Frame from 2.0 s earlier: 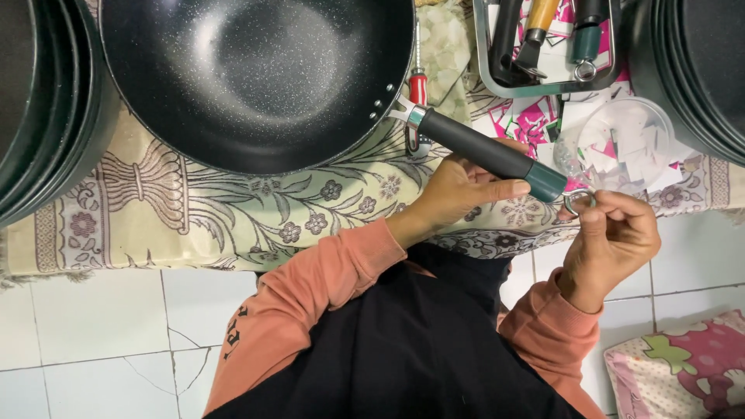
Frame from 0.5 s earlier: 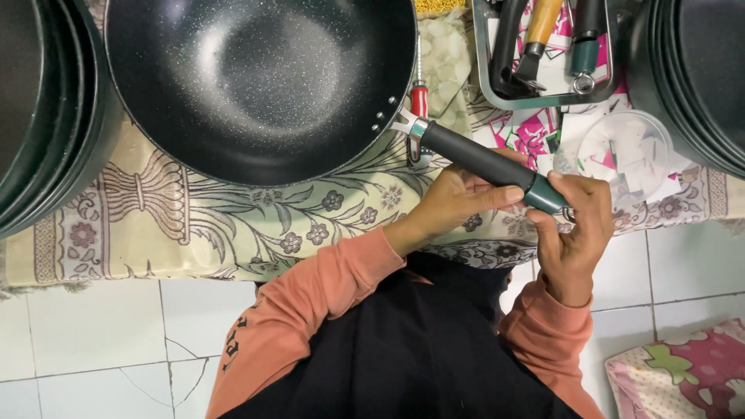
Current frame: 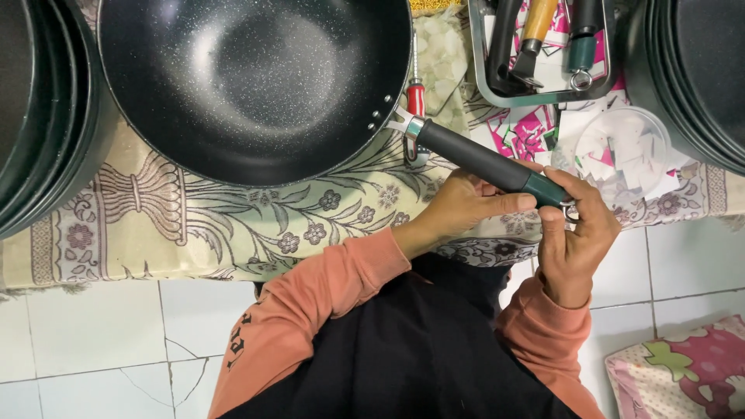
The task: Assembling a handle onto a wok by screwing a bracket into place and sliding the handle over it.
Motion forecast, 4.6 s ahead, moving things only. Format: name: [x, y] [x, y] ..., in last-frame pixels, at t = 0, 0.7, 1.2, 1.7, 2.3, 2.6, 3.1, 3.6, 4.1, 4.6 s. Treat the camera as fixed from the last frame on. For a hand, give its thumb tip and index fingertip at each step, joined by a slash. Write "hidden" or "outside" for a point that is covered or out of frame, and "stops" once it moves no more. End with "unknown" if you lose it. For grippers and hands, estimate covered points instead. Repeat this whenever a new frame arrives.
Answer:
right hand: [550, 213]/[551, 173] [597, 213]/[562, 219] [583, 215]/[587, 210] [573, 222]/[593, 212] [565, 224]/[592, 203] [569, 222]/[585, 213] [589, 226]/[576, 202] [590, 213]/[562, 227] [585, 213]/[594, 201] [573, 212]/[583, 198]

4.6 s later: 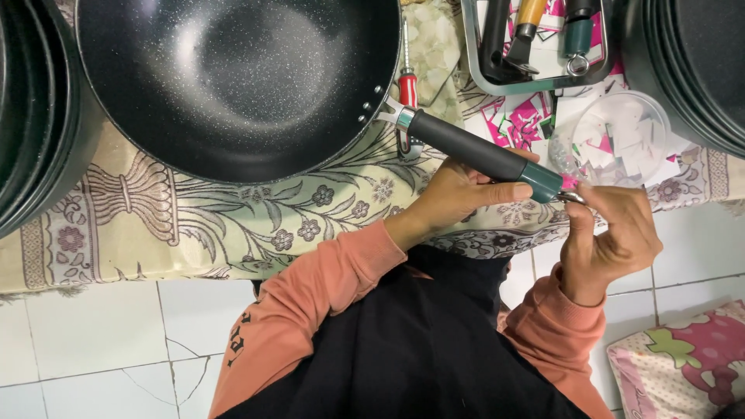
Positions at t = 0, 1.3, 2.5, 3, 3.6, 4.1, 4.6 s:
metal ring bolt: [572, 197] [571, 203] [566, 201] [566, 206] stops
right hand: [569, 202]/[580, 188] [569, 200]/[580, 199] [554, 209]/[566, 211] [543, 222]/[573, 205] [570, 229]/[576, 196] [566, 212]/[562, 198] [537, 226]/[589, 198]

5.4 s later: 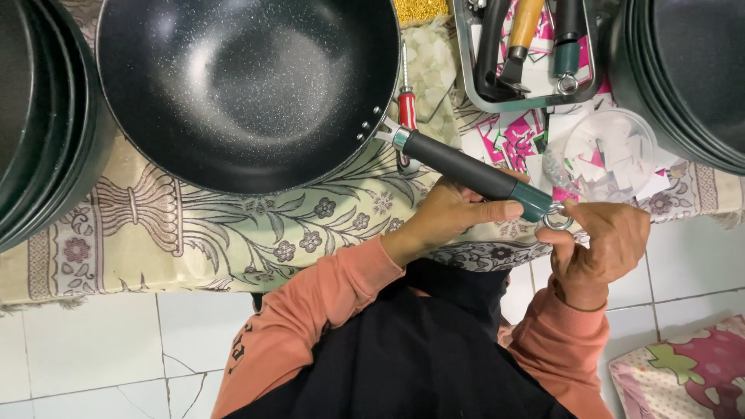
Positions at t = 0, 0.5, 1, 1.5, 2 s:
metal ring bolt: [558, 216] [558, 221] [554, 220] [543, 232] [544, 236]
black handle with green end cap: [471, 171] [473, 174] [471, 176] [466, 183] [464, 186]
left hand: [518, 210]/[525, 184] [518, 212]/[526, 186] [516, 214]/[524, 186] [512, 225]/[518, 189] [509, 231]/[514, 194]
right hand: [546, 232]/[572, 207] [555, 233]/[566, 207] [564, 229]/[540, 225] [561, 232]/[535, 262] [544, 239]/[525, 277]

